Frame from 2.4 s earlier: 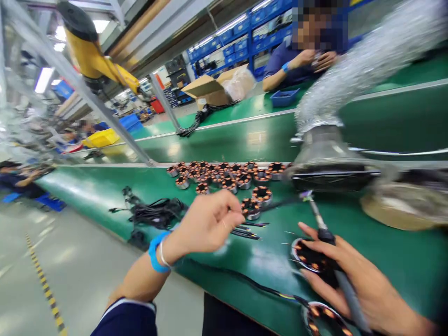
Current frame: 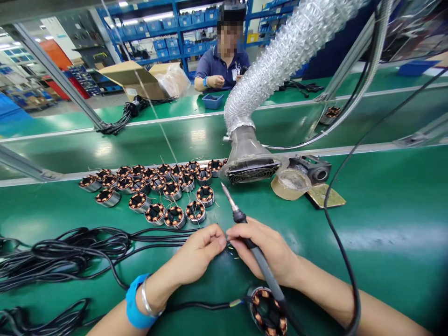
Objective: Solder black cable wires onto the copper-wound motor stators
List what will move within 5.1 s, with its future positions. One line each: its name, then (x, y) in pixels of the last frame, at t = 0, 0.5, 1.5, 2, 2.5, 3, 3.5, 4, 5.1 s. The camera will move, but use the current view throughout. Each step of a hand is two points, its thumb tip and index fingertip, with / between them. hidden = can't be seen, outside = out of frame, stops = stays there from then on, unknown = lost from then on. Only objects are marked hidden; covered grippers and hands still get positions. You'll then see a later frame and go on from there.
soldering iron: (256, 252) (317, 257) (318, 261) (317, 271) (310, 271) (317, 271) (319, 268) (281, 252) (312, 272)
copper-wound motor stator: (239, 245) (249, 241) stops
black cable bundle: (77, 252) (89, 248) (96, 246) (95, 246) (94, 247) (94, 247) (95, 246) (96, 247) (92, 249)
left hand: (227, 238)/(221, 249) (224, 226)/(219, 237) (225, 226)/(221, 239) (224, 227)/(220, 237) (225, 227)/(221, 238) (225, 228)/(221, 239) (226, 227)/(221, 238) (228, 229)/(223, 244) (225, 227)/(221, 239)
right hand: (238, 240)/(228, 236) (276, 236)/(264, 218) (272, 246)/(262, 238) (279, 254)/(267, 241) (273, 254)/(258, 245) (281, 254)/(266, 242) (281, 250)/(269, 237) (254, 232)/(245, 220) (275, 254)/(257, 246)

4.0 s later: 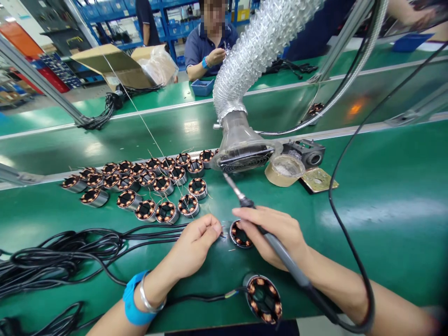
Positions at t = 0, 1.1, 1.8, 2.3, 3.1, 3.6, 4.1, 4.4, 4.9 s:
soldering iron: (274, 243) (306, 263) (308, 262) (306, 258) (257, 245) (257, 251) (256, 246) (258, 238) (319, 242)
copper-wound motor stator: (241, 234) (240, 235) (240, 235) (240, 235) (234, 235) (232, 237) (240, 234) (242, 229) (245, 229)
right hand: (247, 223)/(236, 213) (268, 246)/(249, 239) (270, 245)/(253, 235) (270, 244)/(254, 231) (232, 227)/(221, 229) (235, 232)/(224, 234) (234, 233)/(227, 227) (239, 221)/(231, 219) (274, 230)/(260, 216)

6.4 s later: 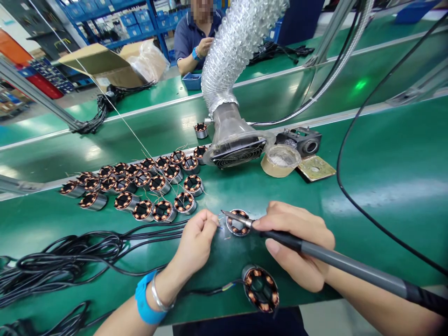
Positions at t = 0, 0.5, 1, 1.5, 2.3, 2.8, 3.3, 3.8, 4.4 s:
soldering iron: (315, 251) (272, 240) (257, 242) (251, 242) (263, 238) (321, 244) (312, 247) (308, 267) (316, 265)
black cable bundle: (77, 257) (73, 261) (68, 264) (70, 261) (67, 262) (69, 261) (72, 261) (75, 259) (77, 259)
right hand: (273, 240)/(256, 231) (241, 219)/(235, 219) (234, 225)/(225, 230) (233, 226)/(223, 229) (243, 223)/(229, 219) (276, 233)/(266, 223) (269, 238)/(260, 229) (270, 252)/(256, 244) (278, 250)/(264, 240)

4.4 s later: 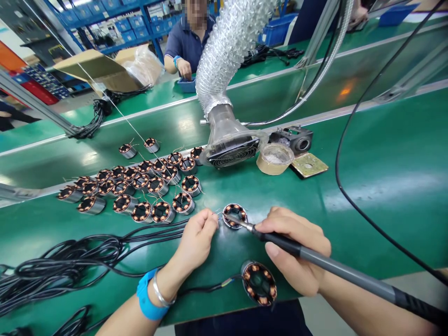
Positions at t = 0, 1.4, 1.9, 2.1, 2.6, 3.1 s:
soldering iron: (308, 255) (251, 231) (249, 227) (249, 225) (249, 225) (244, 223)
black cable bundle: (77, 261) (75, 263) (88, 253) (90, 255) (84, 254) (69, 261)
left hand: (215, 215)/(211, 229) (215, 211)/(215, 227) (217, 222)/(210, 226) (221, 221)/(217, 226) (216, 216)/(217, 226) (217, 218)/(220, 230)
right hand: (273, 243)/(259, 234) (234, 219)/(226, 219) (233, 215)/(225, 217) (232, 217)/(225, 218) (232, 215)/(223, 215) (228, 217)/(215, 210)

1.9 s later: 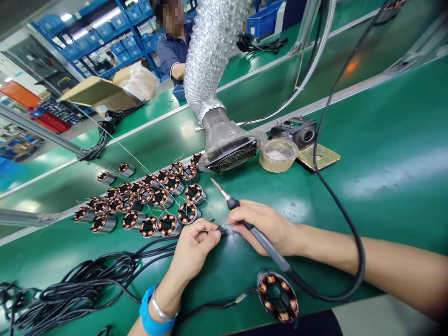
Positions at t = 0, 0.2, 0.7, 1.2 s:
black cable bundle: (98, 278) (100, 281) (95, 280) (82, 288)
left hand: (224, 232)/(219, 236) (228, 231)/(226, 235) (222, 226)/(225, 235) (224, 228)/(229, 239)
right hand: (239, 223)/(231, 227) (238, 225)/(231, 228) (238, 224)/(228, 225) (234, 226)/(220, 221)

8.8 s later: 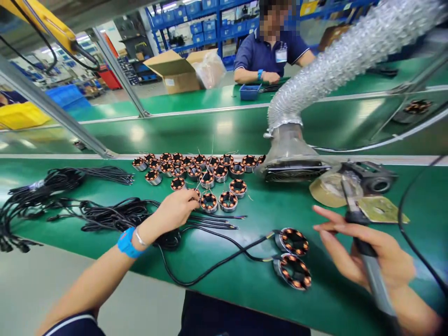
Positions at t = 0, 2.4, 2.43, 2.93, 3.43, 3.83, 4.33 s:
soldering iron: (365, 250) (243, 153) (238, 147) (232, 113) (238, 100) (310, 223) (302, 241)
copper-wound motor stator: (292, 243) (234, 164) (232, 160) (234, 126) stops
black cable bundle: (122, 217) (87, 100) (86, 98) (179, 114) (178, 135) stops
right hand: (318, 228)/(325, 227) (240, 160)/(230, 150) (235, 153)/(225, 142) (224, 124)/(226, 119) (238, 107)/(234, 101) (292, 209)/(285, 212) (292, 230)/(286, 235)

